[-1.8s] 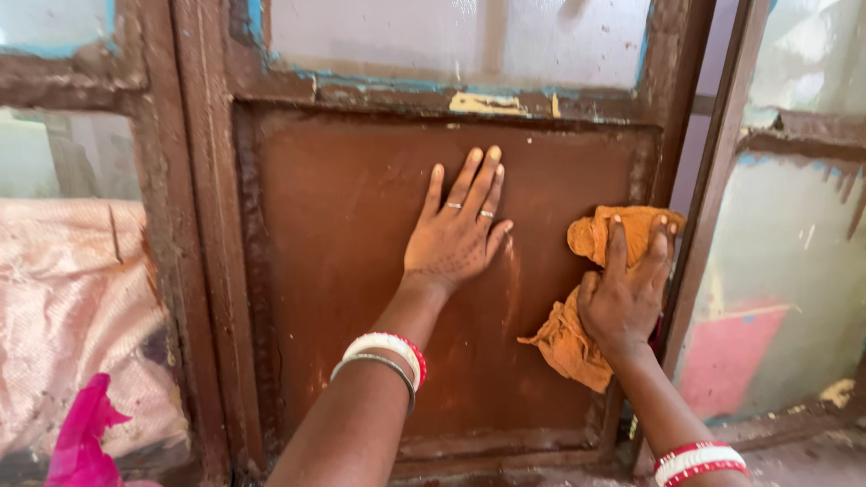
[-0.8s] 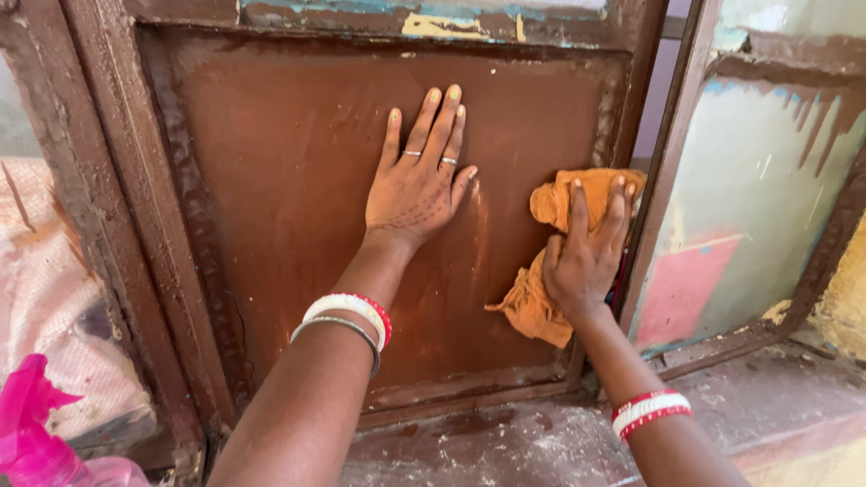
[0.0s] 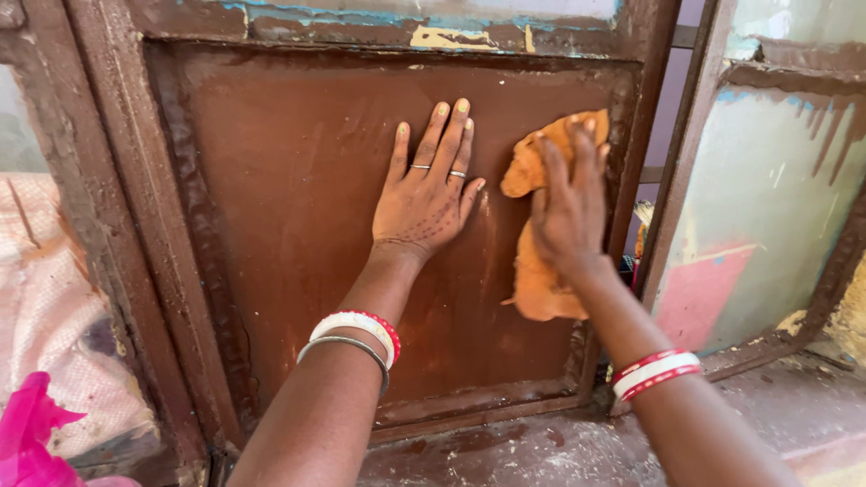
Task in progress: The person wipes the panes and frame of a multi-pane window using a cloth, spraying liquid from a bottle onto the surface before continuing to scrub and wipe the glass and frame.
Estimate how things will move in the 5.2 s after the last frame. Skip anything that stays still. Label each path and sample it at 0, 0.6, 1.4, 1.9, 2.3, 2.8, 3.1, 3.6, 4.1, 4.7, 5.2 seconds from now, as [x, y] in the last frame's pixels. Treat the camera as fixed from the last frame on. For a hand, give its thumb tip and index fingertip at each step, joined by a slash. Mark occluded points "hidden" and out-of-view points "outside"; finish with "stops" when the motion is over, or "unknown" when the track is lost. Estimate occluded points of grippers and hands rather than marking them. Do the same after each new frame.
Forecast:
orange cloth: [552, 210] [555, 198] [368, 215] [339, 228] [329, 258] [329, 293] [320, 207] [305, 198] [299, 254] [300, 305] [315, 320]
left hand: [480, 180]/[465, 118] [479, 195]/[467, 126] [299, 247]/[301, 179] [264, 264]/[255, 201] [263, 263]/[252, 206] [254, 270]/[249, 212] [266, 265]/[250, 216] [260, 258]/[222, 199] [237, 261]/[194, 204] [227, 301]/[199, 243] [241, 316]/[207, 253]
right hand: [555, 180]/[546, 130] [557, 175]/[559, 119] [354, 201]/[341, 142] [325, 225]/[299, 169] [314, 259]/[282, 210] [312, 291]/[278, 244] [306, 190]/[269, 142] [285, 190]/[259, 142] [284, 262]/[239, 215] [288, 317]/[238, 277] [309, 326]/[246, 290]

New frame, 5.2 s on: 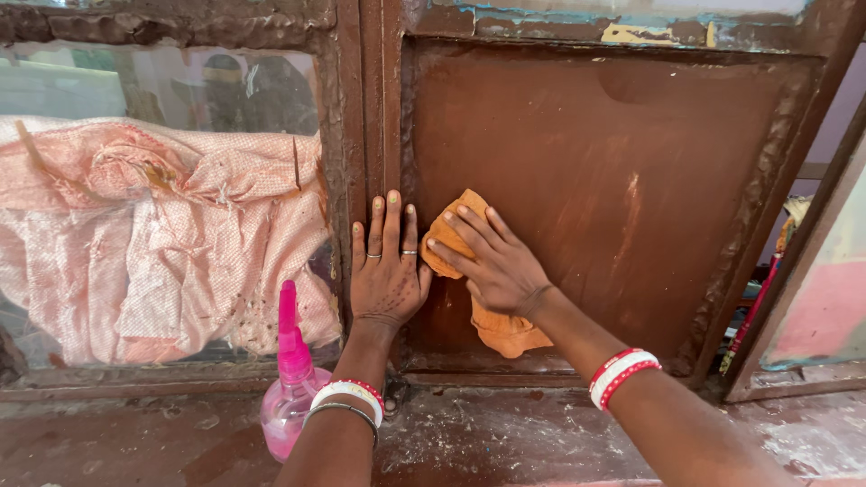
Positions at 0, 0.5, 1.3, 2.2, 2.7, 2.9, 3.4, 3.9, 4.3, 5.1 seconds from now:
orange cloth: [480, 271] [488, 218] [483, 282] [481, 289] [472, 318] [481, 289] [441, 191] [413, 207] [422, 251] [431, 316]
left hand: [422, 260]/[408, 206] [423, 256]/[409, 205] [444, 258]/[409, 209] [444, 258]/[409, 208] [441, 257]/[409, 208] [439, 261]/[407, 210] [429, 266]/[386, 207] [413, 268]/[363, 211] [417, 302]/[383, 251] [388, 343]/[380, 314]
right hand: [470, 276]/[432, 240] [485, 208]/[453, 174] [471, 290]/[448, 253] [474, 294]/[448, 273] [474, 330]/[436, 315] [488, 299]/[446, 286] [458, 190]/[418, 153] [408, 219]/[379, 181] [420, 268]/[381, 233] [430, 330]/[387, 300]

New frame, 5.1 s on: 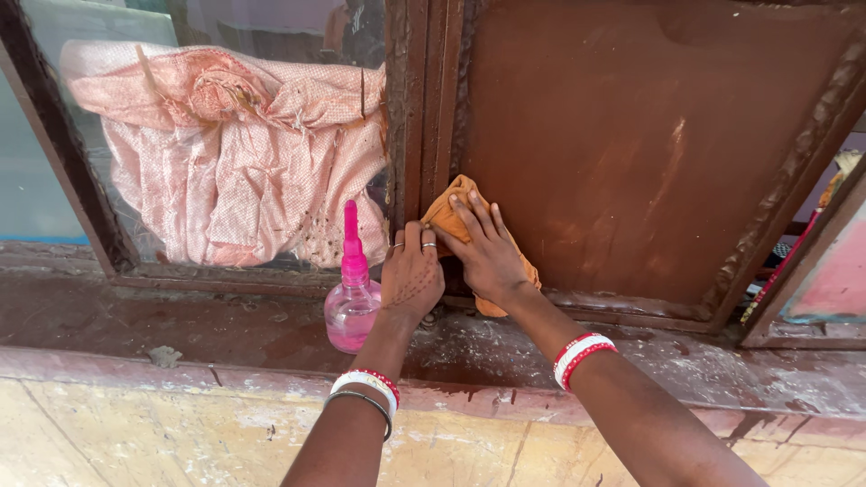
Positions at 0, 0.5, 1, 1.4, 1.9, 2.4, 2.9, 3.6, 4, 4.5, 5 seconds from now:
orange cloth: [471, 241] [522, 193] [525, 201] [523, 219] [517, 256] [539, 258] [538, 267] [594, 280] [641, 286] [662, 224] [707, 182]
left hand: [431, 260]/[426, 235] [472, 234]/[472, 198] [495, 236]/[477, 188] [494, 246]/[474, 203] [497, 276]/[473, 248] [512, 288]/[498, 258] [479, 280]/[487, 243] [541, 285]/[544, 265] [607, 295]/[611, 279] [616, 236]/[628, 212] [660, 200]/[665, 181]
right hand: [469, 253]/[433, 223] [525, 206]/[486, 185] [513, 211]/[487, 182] [510, 233]/[486, 206] [516, 286]/[484, 253] [555, 294]/[516, 271] [535, 297]/[498, 281] [590, 302]/[564, 283] [673, 306]/[659, 280] [696, 247]/[694, 212] [746, 216]/[731, 169]

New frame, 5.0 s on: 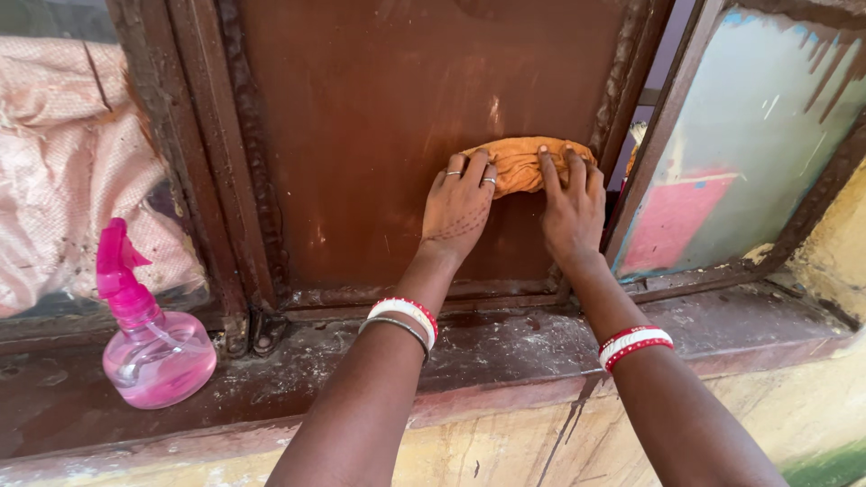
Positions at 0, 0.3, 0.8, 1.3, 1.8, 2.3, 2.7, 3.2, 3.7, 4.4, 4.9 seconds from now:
orange cloth: [525, 165] [514, 197] [501, 263] [538, 219] [541, 218] [525, 276] [508, 286] [436, 290] [384, 294] [477, 288] [390, 289]
left hand: [485, 187]/[487, 167] [477, 217]/[483, 196] [468, 280]/[469, 262] [490, 248]/[495, 223] [505, 234]/[511, 210] [492, 286]/[492, 279] [464, 295]/[466, 290] [395, 301]/[398, 292] [337, 312]/[345, 294] [444, 297]/[445, 283] [345, 299]/[345, 286]
right hand: [565, 195]/[545, 151] [547, 231]/[537, 186] [532, 289]/[529, 253] [577, 244]/[564, 207] [572, 249]/[561, 214] [550, 297]/[538, 271] [524, 299]/[513, 275] [455, 313]/[445, 281] [412, 316]/[398, 286] [509, 304]/[493, 278] [419, 308]/[407, 280]

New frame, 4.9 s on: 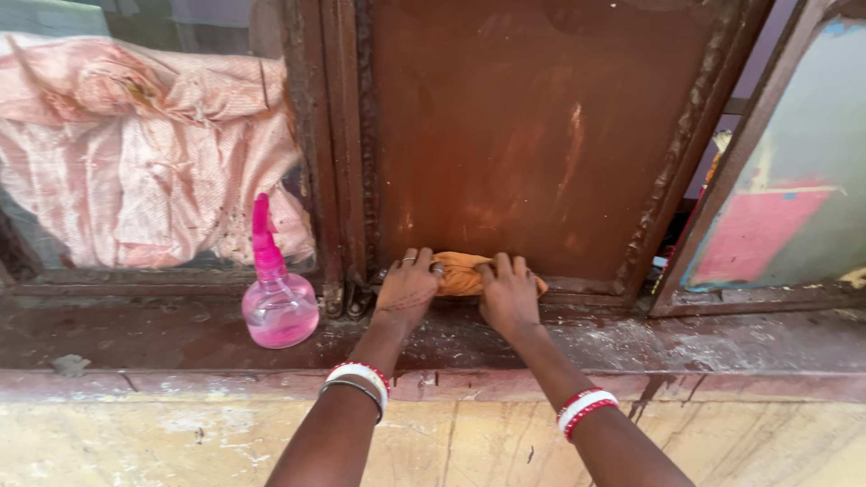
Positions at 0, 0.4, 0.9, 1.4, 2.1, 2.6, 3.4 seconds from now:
orange cloth: [467, 273] [425, 261] [474, 127] [501, 112] [497, 196] [525, 140] [522, 130]
left hand: [428, 277]/[428, 267] [382, 275]/[388, 255] [425, 147]/[433, 123] [454, 132]/[455, 109] [445, 193]/[455, 173] [478, 119]/[486, 106] [471, 98]/[474, 89]
right hand: [492, 293]/[483, 266] [452, 273]/[436, 251] [510, 141]/[493, 116] [531, 147]/[515, 110] [528, 216]/[510, 183] [549, 166]/[537, 128] [557, 126]/[554, 98]

